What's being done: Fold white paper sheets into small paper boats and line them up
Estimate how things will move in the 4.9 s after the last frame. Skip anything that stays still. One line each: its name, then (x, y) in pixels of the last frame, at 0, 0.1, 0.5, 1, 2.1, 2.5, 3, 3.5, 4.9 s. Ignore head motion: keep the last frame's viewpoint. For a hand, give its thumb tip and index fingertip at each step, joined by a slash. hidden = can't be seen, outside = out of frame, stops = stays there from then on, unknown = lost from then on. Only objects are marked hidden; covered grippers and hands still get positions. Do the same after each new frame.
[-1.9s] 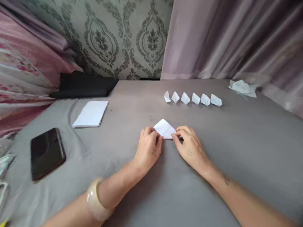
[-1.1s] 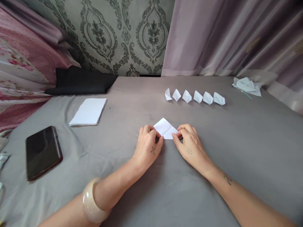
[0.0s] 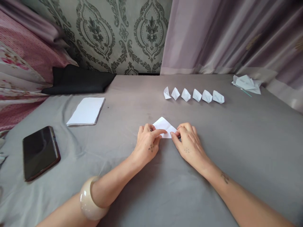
white folded paper sheet: (163, 127) (163, 127) (164, 128) (165, 128) (164, 132) (165, 134) (167, 133) stops
left hand: (158, 136)/(167, 133) (159, 135)/(168, 133) (159, 135)/(167, 133) (157, 136)/(160, 126) (154, 138)/(159, 132) (159, 153)/(165, 144) (162, 143)/(169, 143) (169, 141)/(168, 142) (167, 134)/(161, 138)
right hand: (173, 133)/(176, 137) (173, 134)/(177, 137) (182, 133)/(178, 130) (162, 150)/(160, 136) (172, 145)/(168, 135) (179, 145)/(167, 140) (182, 148)/(169, 147) (185, 148)/(170, 146) (188, 148)/(169, 146)

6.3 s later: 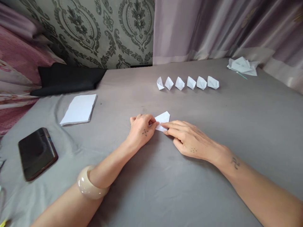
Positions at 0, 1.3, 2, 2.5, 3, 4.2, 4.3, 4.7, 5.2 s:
white folded paper sheet: (161, 121) (158, 122) (158, 123) (161, 127) (161, 127) (164, 128) (163, 127) stops
left hand: (157, 123)/(155, 126) (171, 149)/(166, 130) (163, 144)/(153, 127) (157, 146)/(162, 134) (167, 151)/(167, 135) (163, 130)/(161, 125) (164, 131)/(160, 119) (163, 131)/(161, 121) (158, 126)/(158, 121)
right hand: (178, 137)/(165, 137) (176, 138)/(160, 130) (177, 137)/(158, 125) (164, 149)/(159, 135) (178, 138)/(165, 139) (169, 125)/(167, 118) (169, 127)/(167, 119) (170, 127)/(166, 118) (168, 126)/(166, 123)

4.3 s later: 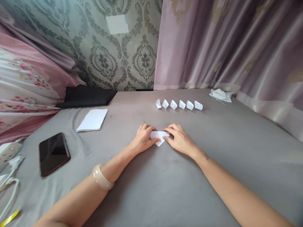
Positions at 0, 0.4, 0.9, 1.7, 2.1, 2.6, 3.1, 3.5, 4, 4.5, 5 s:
left hand: (160, 140)/(157, 131) (159, 140)/(158, 132) (156, 135)/(155, 132) (153, 134)/(154, 136) (152, 135)/(155, 138) (146, 140)/(152, 143) (150, 147)/(152, 150) (150, 147)/(150, 148) (153, 134)/(150, 134) (154, 136)/(152, 134) (155, 132)/(154, 133)
right hand: (164, 137)/(163, 131) (165, 137)/(162, 130) (163, 136)/(162, 133) (163, 135)/(162, 138) (168, 137)/(161, 138) (170, 139)/(162, 141) (158, 144)/(154, 135) (163, 143)/(162, 138) (166, 136)/(166, 133) (166, 137)/(162, 127) (167, 133)/(165, 133)

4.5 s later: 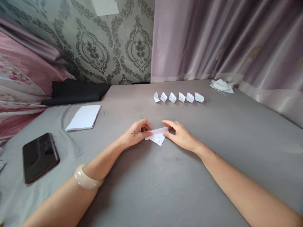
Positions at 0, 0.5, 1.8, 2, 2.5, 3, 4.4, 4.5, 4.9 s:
white folded paper sheet: (158, 136) (158, 128) stops
left hand: (153, 133)/(150, 130) (153, 128)/(152, 129) (149, 131)/(148, 135) (150, 130)/(146, 136) (149, 132)/(145, 136) (149, 132)/(146, 136) (144, 140)/(148, 141) (143, 142)/(147, 143) (142, 143)/(146, 144)
right hand: (165, 133)/(161, 122) (167, 129)/(164, 129) (169, 130)/(169, 136) (168, 130)/(170, 135) (168, 130)/(171, 135) (167, 130)/(171, 135) (156, 141)/(151, 131) (155, 142)/(151, 131) (162, 138)/(163, 134)

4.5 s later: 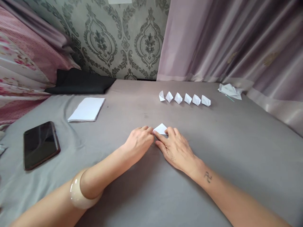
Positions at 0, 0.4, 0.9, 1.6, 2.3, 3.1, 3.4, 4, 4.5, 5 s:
white folded paper sheet: (160, 129) (162, 130) (164, 130) (173, 126) (164, 135) (164, 135) (163, 136) (165, 138) (166, 138) (161, 140)
left hand: (146, 140)/(150, 142) (145, 141)/(148, 143) (157, 133)/(155, 133) (166, 131)/(164, 137) (162, 126)/(163, 128) (163, 125)/(166, 127) (163, 125)/(167, 127) (165, 127)/(171, 127) (165, 127)/(169, 125) (162, 122)/(164, 124)
right hand: (158, 142)/(154, 131) (166, 139)/(166, 135) (179, 130)/(176, 134) (171, 126)/(169, 129) (168, 130)/(170, 127) (168, 133)/(163, 121) (167, 132)/(162, 122) (166, 127)/(164, 127) (168, 127)/(164, 128) (163, 128)/(162, 135)

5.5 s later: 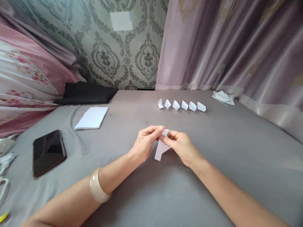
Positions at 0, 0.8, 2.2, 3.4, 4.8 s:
white folded paper sheet: (162, 144) (165, 145) (159, 151) (163, 149) (167, 144)
left hand: (164, 128)/(165, 129) (162, 132)/(162, 135) (162, 133)/(162, 137) (166, 132)/(164, 138) (165, 132)/(163, 135)
right hand: (161, 134)/(158, 135) (164, 132)/(163, 132) (166, 143)/(160, 139) (163, 136)/(167, 142) (163, 136)/(161, 141)

